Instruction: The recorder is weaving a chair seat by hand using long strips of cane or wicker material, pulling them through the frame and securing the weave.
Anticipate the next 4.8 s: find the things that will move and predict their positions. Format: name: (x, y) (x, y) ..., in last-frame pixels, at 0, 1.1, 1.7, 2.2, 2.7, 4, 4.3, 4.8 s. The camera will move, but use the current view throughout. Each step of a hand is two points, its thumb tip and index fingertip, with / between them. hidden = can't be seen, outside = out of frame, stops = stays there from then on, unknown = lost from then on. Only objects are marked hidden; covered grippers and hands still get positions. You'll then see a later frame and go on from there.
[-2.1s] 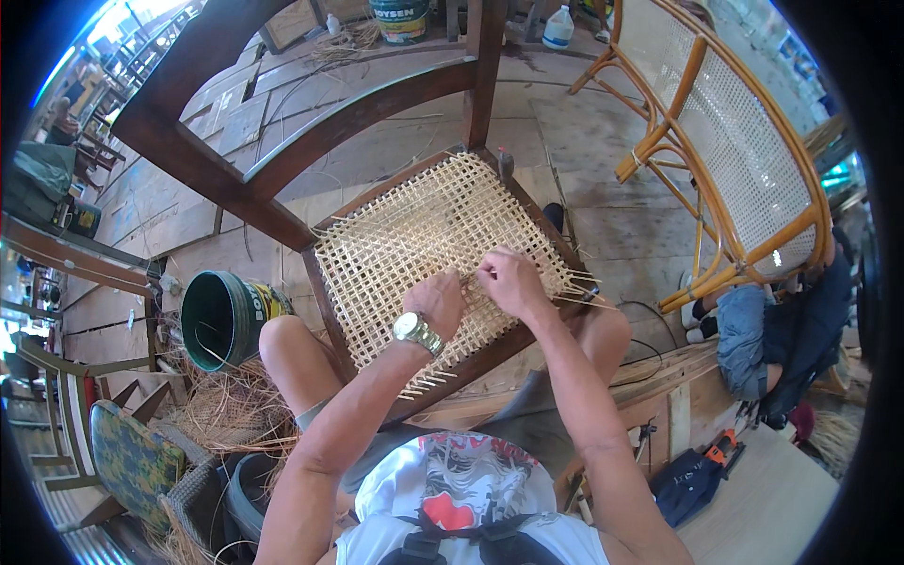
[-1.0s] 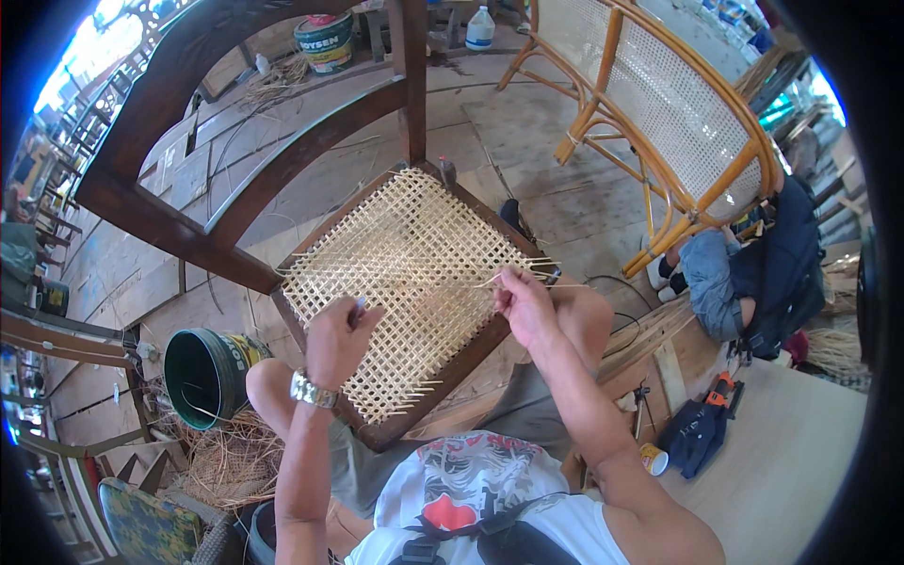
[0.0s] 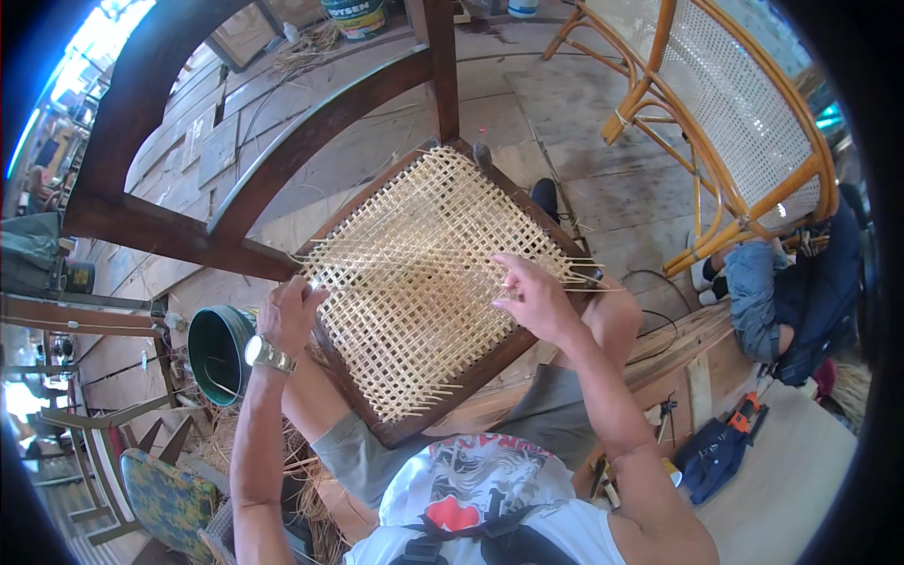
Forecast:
long thin cane strip: (410, 280) (504, 286) (300, 307) (438, 290) (299, 288) (473, 264) (466, 264) (433, 257)
small metal weaving tool: (307, 290) (437, 269) (397, 263) (326, 279) (249, 299) (463, 271) hidden hidden
left hand: (326, 294)/(307, 296) (437, 281)/(418, 279) (414, 279)/(388, 279) (318, 275)/(297, 280) (263, 305)/(243, 299) (443, 281)/(435, 281) (454, 286)/(441, 290) (418, 263)/(399, 273)
right hand: (501, 304)/(500, 261) (513, 290)/(522, 284) (514, 295)/(522, 285) (550, 317)/(555, 311) (442, 263)/(443, 267) (493, 260)/(498, 257) (478, 265)/(484, 263) (446, 261)/(445, 264)

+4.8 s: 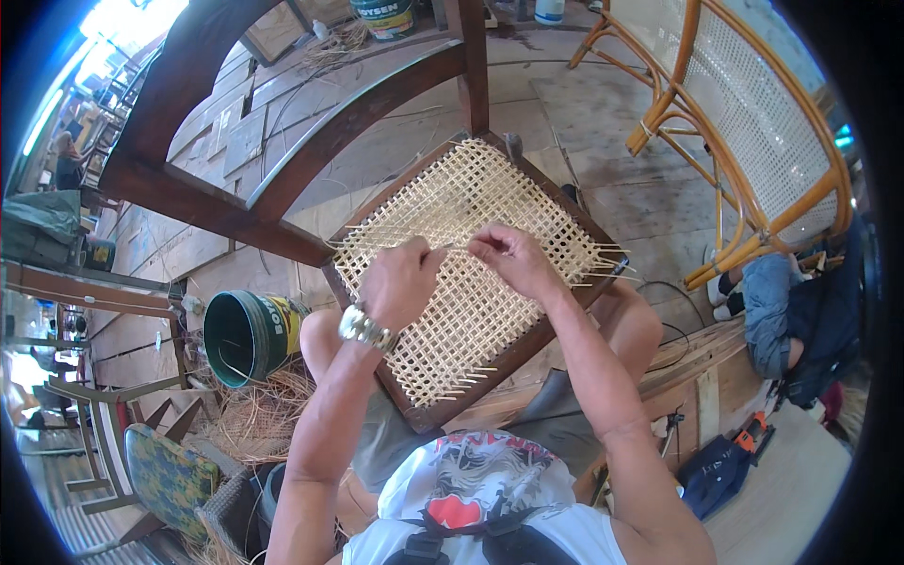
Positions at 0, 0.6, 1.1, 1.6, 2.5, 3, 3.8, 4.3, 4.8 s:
long thin cane strip: (456, 247) (483, 250) (476, 264) (406, 253) (464, 257) (407, 263) (462, 252) (460, 253) (451, 259)
small metal weaving tool: hidden hidden hidden hidden (459, 264) hidden hidden (450, 265) (411, 273)
left hand: (441, 251)/(422, 261) (463, 275)/(452, 276) (469, 265)/(454, 276) (381, 258)/(360, 267) (456, 271)/(444, 274) (360, 266)/(340, 279) (438, 273)/(428, 270) (436, 271)/(428, 272) (438, 259)/(432, 267)
right hand: (468, 251)/(467, 255) (493, 249)/(500, 250) (485, 267)/(489, 260) (434, 252)/(439, 243) (469, 259)/(480, 256) (461, 261)/(469, 258) (471, 245)/(476, 249) (472, 250)/(479, 253) (461, 260)/(465, 257)

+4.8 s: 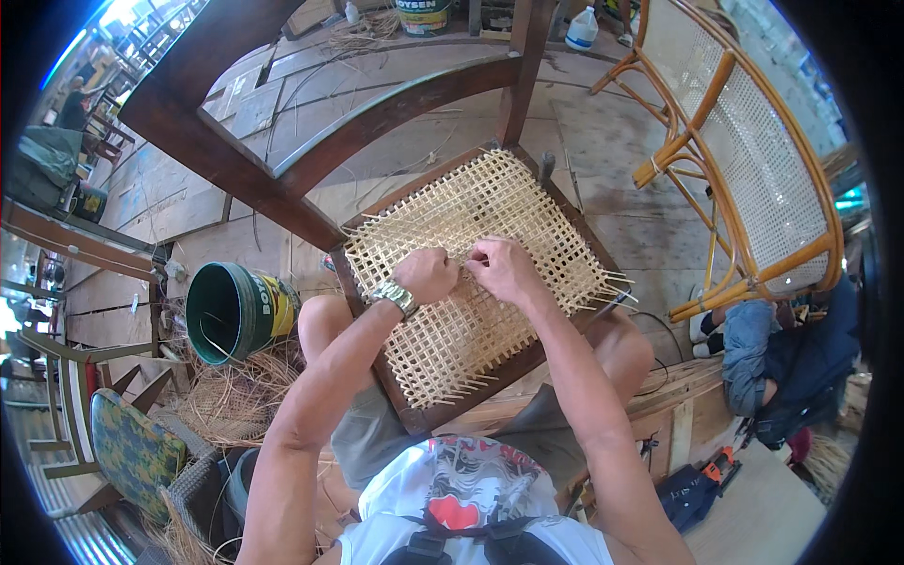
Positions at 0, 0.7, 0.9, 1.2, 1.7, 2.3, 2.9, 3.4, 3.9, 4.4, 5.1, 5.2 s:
long thin cane strip: (463, 263) (510, 277) (511, 283) (507, 273) (510, 275) (441, 283) hidden hidden hidden (364, 255) (479, 265) (451, 262)
small metal weaving tool: (423, 271) (360, 275) (436, 255) (452, 257) (417, 252) (282, 256) hidden hidden hidden hidden (399, 268) (416, 272)
left hand: (451, 261)/(441, 268) (380, 276)/(357, 279) (434, 267)/(420, 260) (452, 265)/(435, 264) (428, 262)/(406, 265) (289, 259)/(271, 257) (285, 210)/(311, 209) (292, 200)/(323, 203) (302, 237)/(319, 242) (299, 274)/(295, 280) (392, 270)/(386, 271) (407, 271)/(399, 272)
right hand: (473, 265)/(477, 263) (524, 302)/(542, 275) (504, 292)/(515, 281) (502, 274)/(511, 270) (510, 279)/(515, 276) (583, 312)/(582, 310) (537, 344)/(533, 349) (551, 330)/(544, 337) (559, 333)/(548, 343) (458, 283)/(462, 265) (486, 228)/(485, 231) (487, 256)/(490, 257)

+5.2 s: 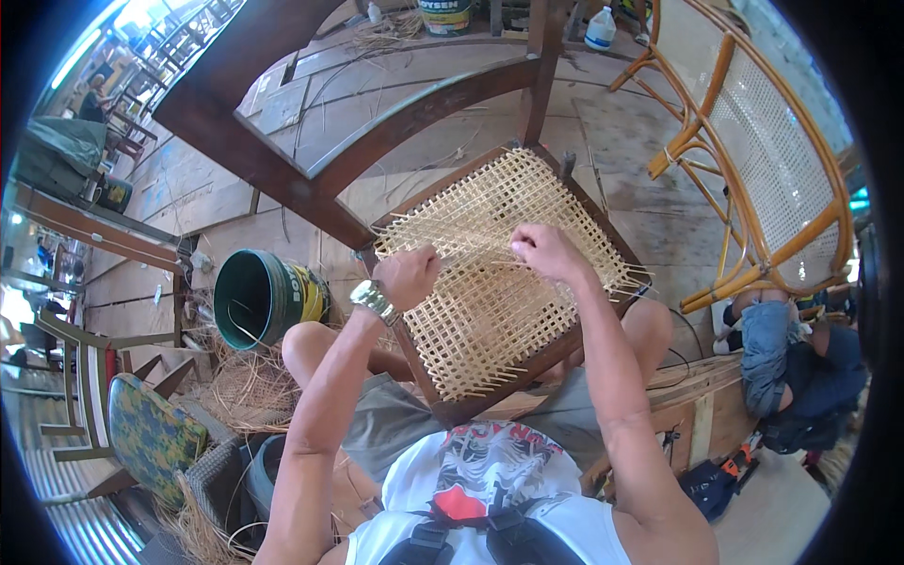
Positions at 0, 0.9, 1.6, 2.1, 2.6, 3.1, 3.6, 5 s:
long thin cane strip: (480, 251) (495, 246) (472, 248) (401, 233) (478, 245) (476, 248) (477, 242) (468, 244)
small metal weaving tool: (446, 261) (477, 256) (466, 256) (464, 257) (462, 258) (465, 257) (467, 255) (451, 258)
left hand: (438, 259)/(430, 261) (460, 263)/(445, 259) (468, 259)/(445, 264) (359, 226)/(348, 239) (446, 257)/(436, 258) (453, 261)/(443, 262) (453, 255)/(439, 262) (433, 260)/(425, 259)
right hand: (515, 246)/(517, 248) (511, 246)/(515, 249) (487, 250)/(490, 258) (430, 238)/(432, 244) (501, 248)/(500, 250) (495, 237)/(501, 242) (490, 237)/(497, 240) (485, 236)/(488, 239)

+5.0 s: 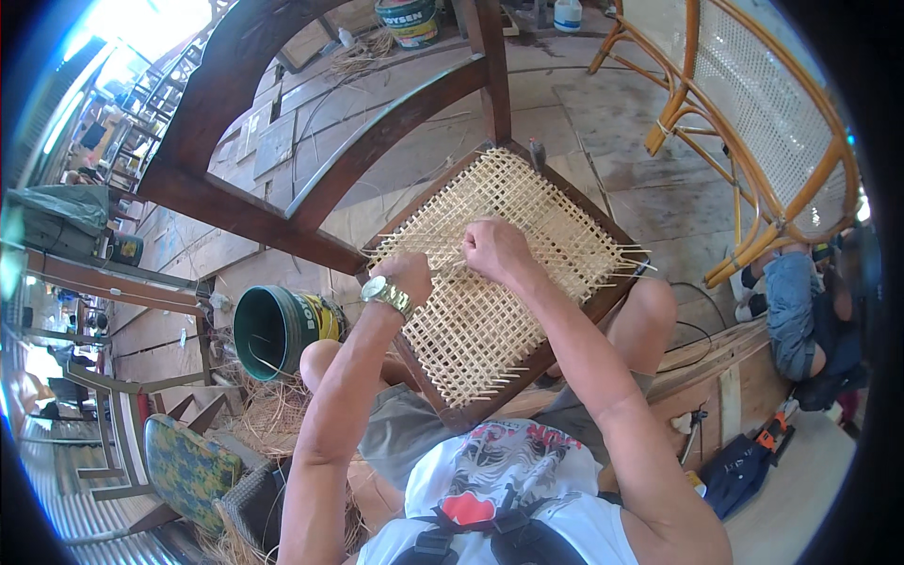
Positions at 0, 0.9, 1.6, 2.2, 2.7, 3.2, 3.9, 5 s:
long thin cane strip: (456, 253) (384, 267) (445, 254) (430, 261) (366, 276) (433, 252) (431, 253) (374, 272)
small metal weaving tool: (444, 268) (309, 296) (426, 267) (426, 265) (421, 265) (416, 266) (416, 267) hidden
left hand: (425, 273)/(418, 274) (317, 286)/(301, 302) (416, 267)/(408, 272) (430, 265)/(412, 281) (298, 319)/(297, 326) (402, 270)/(396, 272) (411, 277)/(407, 275) (350, 299)/(345, 306)
right hand: (472, 242)/(475, 245) (439, 259)/(443, 251) (454, 247)/(461, 251) (443, 262)/(448, 259) (404, 264)/(404, 264) (452, 243)/(455, 250) (442, 252)/(446, 251) (389, 256)/(395, 259)

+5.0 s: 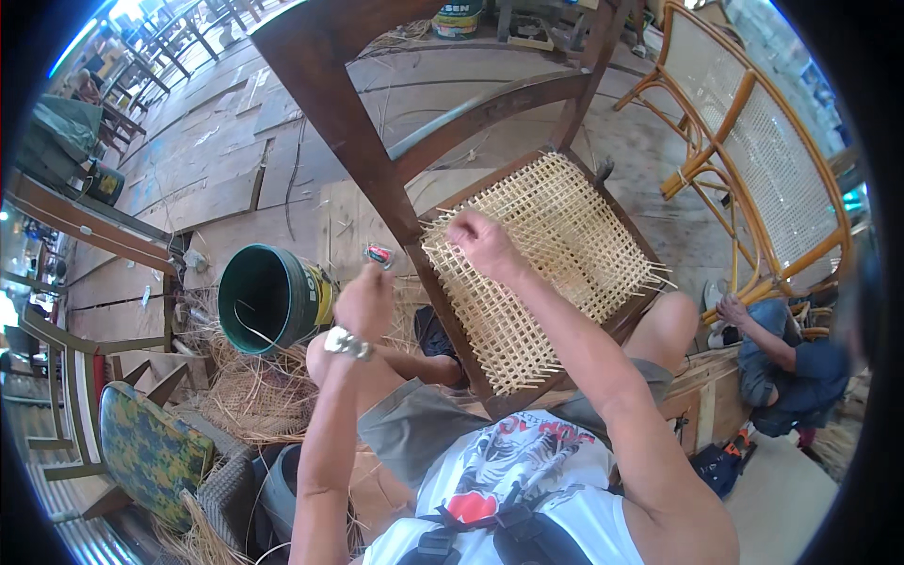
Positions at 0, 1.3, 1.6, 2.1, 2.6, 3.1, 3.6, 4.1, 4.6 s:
long thin cane strip: (424, 247) (463, 246) (417, 245) (457, 236) (467, 238) (442, 247) (430, 242) (447, 221) (435, 234)
left hand: (389, 272)/(377, 279) (455, 245)/(434, 254) (314, 272)/(305, 291) (434, 248)/(426, 250) (440, 249)/(432, 253) (413, 252)/(394, 263) (409, 256)/(399, 258) (423, 243)/(420, 249) (424, 247)/(417, 250)
right hand: (448, 233)/(452, 238) (475, 246)/(476, 243) (463, 249)/(464, 244) (465, 229)/(473, 231) (470, 233)/(477, 234) (465, 246)/(468, 242) (432, 221)/(434, 228) (455, 233)/(458, 234) (446, 231)/(452, 230)

